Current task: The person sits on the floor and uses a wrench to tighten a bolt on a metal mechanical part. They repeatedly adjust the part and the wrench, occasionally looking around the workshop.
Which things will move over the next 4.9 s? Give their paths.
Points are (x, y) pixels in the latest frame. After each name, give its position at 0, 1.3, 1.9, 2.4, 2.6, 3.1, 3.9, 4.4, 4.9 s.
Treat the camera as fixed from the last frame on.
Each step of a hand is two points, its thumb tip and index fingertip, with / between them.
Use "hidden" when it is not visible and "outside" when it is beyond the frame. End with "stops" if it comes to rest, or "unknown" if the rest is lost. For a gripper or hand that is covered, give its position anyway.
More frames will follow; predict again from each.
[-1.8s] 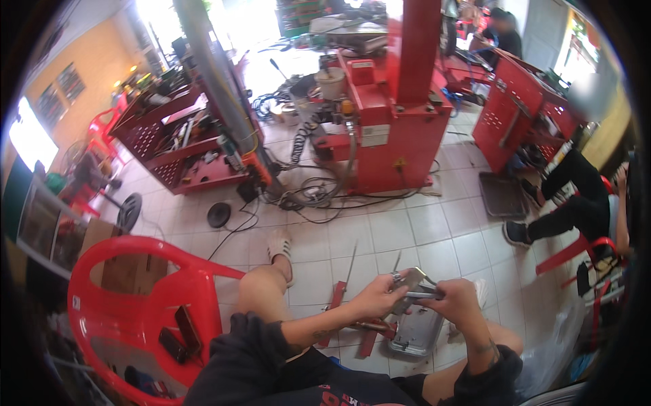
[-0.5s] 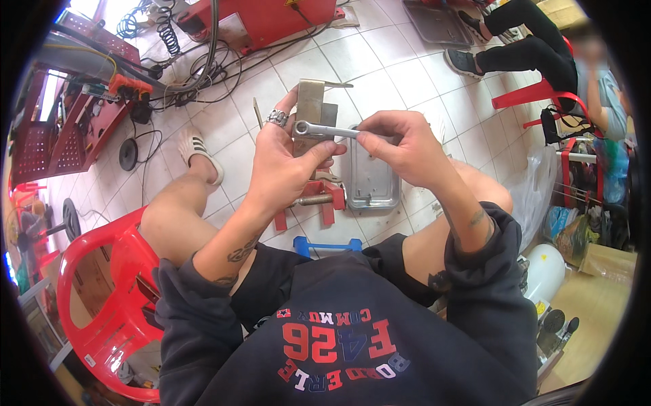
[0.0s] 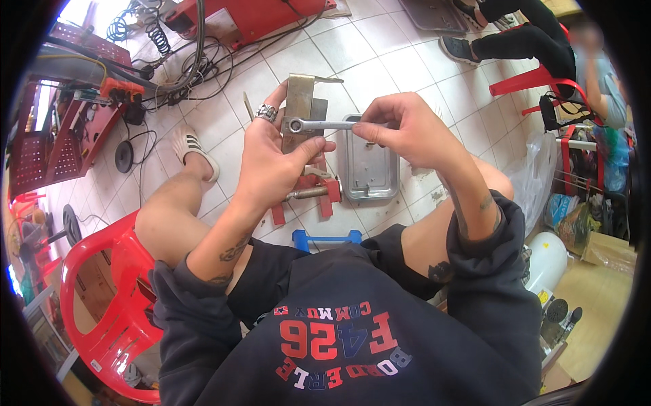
metal bracket assembly with pins: (301, 117) (322, 126) (328, 121) (319, 128) (321, 128) (325, 126) (347, 126) (338, 120) (343, 117)
silver combination wrench: (342, 126) (411, 92) (365, 112) (339, 136) (339, 136) (345, 133) (358, 123) (365, 117) (365, 114)
left hand: (322, 141)/(294, 87) (335, 147)/(331, 111) (321, 118)/(326, 94) (316, 121)/(322, 102) (314, 121)/(322, 110) (300, 116)/(327, 108) (337, 128)/(337, 111) (328, 112)/(342, 124) (336, 117)/(344, 106)
right hand: (358, 130)/(363, 130) (391, 91)/(392, 91) (336, 119)/(349, 116) (328, 142)/(330, 128) (326, 141)/(336, 137) (330, 136)/(342, 117) (352, 107)/(343, 112) (340, 116)/(342, 118) (346, 105)/(348, 110)

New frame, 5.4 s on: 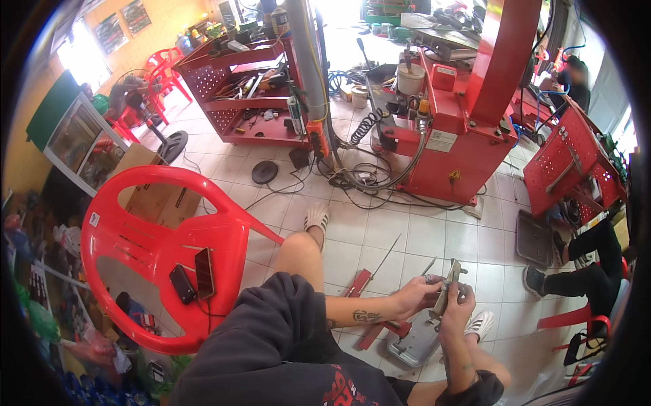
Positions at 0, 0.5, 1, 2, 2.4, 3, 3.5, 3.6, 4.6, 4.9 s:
metal bracket assembly with pins: (447, 288) (440, 293) (445, 295) (437, 296) (445, 290) (429, 300) (418, 296) (420, 296) (425, 300) (444, 292)
silver combination wrench: (461, 294) (456, 299) (461, 300) (456, 296) (463, 294) (447, 305) (433, 309) (437, 308) (442, 309) (462, 298)
left hand: (441, 282)/(448, 284) (440, 284)/(443, 290) (444, 284)/(449, 290) (443, 281)/(448, 293) (442, 283)/(448, 293) (441, 291)/(440, 297) (443, 280)/(440, 301) (439, 279)/(441, 299) (448, 284)/(443, 298) (440, 286)/(439, 295)
right hand: (454, 283)/(452, 286) (446, 288)/(446, 292) (453, 289)/(449, 292) (441, 293)/(449, 291) (447, 289)/(454, 288) (431, 301)/(443, 297) (420, 307)/(430, 301) (423, 305)/(433, 300) (426, 306)/(437, 302) (447, 291)/(455, 291)

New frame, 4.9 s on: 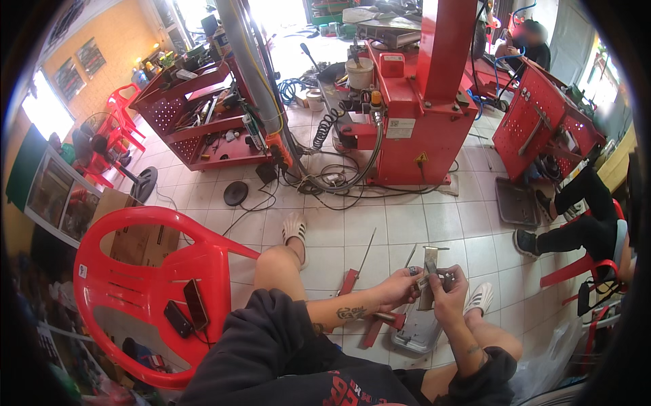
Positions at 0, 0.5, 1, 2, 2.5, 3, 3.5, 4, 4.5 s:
metal bracket assembly with pins: (428, 277) (426, 275) (422, 269) (422, 265) (420, 265) (420, 269) (420, 271) (417, 270) (418, 298)
silver combination wrench: (448, 279) (443, 277) (437, 270) (443, 271) (453, 260) (438, 277) (439, 279) (431, 279) (437, 290)
left hand: (423, 272)/(424, 280) (420, 261)/(431, 271) (426, 276)/(426, 270) (426, 276)/(424, 260) (424, 271)/(422, 258) (422, 276)/(422, 263) (422, 281)/(424, 266) (423, 284)/(422, 265) (414, 309)/(421, 298)
right hand: (430, 276)/(439, 274) (430, 272)/(434, 267) (432, 270)/(430, 267) (435, 267)/(435, 257) (450, 266)/(455, 256) (437, 282)/(440, 279) (439, 284)/(441, 277) (432, 284)/(435, 281) (441, 292)/(443, 288)

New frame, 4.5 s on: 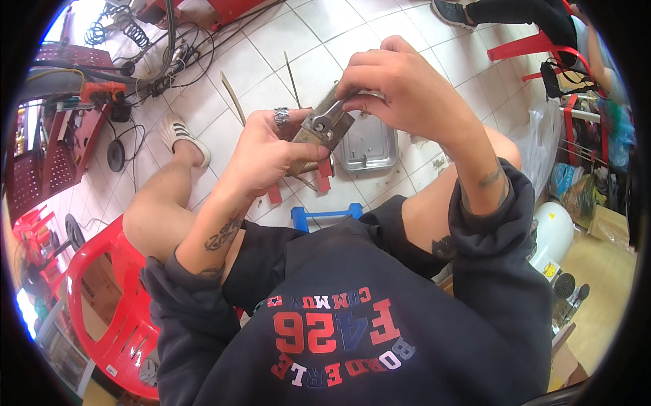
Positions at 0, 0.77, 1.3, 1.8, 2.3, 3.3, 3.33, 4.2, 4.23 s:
metal bracket assembly with pins: (320, 129) (310, 106) (307, 94) (304, 96) (309, 94) (315, 97) (312, 97) (303, 100) (305, 99)
silver combination wrench: (341, 105) (317, 113) (321, 94) (316, 101) (328, 96) (329, 87) (326, 86) (318, 98) (318, 98)
left hand: (323, 151)/(327, 125) (315, 129)/(315, 115) (313, 118)/(309, 97) (317, 117)/(309, 102) (321, 117)/(317, 99) (296, 85)/(314, 92) (295, 84)/(314, 93) (289, 84)/(307, 103) (289, 85)/(306, 103)
right hand: (352, 104)/(350, 97) (313, 114)/(324, 107) (313, 103)/(319, 94) (314, 108)/(317, 98) (309, 106)/(315, 91) (310, 95)/(329, 83) (311, 95)/(329, 84) (308, 107)/(315, 93) (308, 107)/(315, 93)

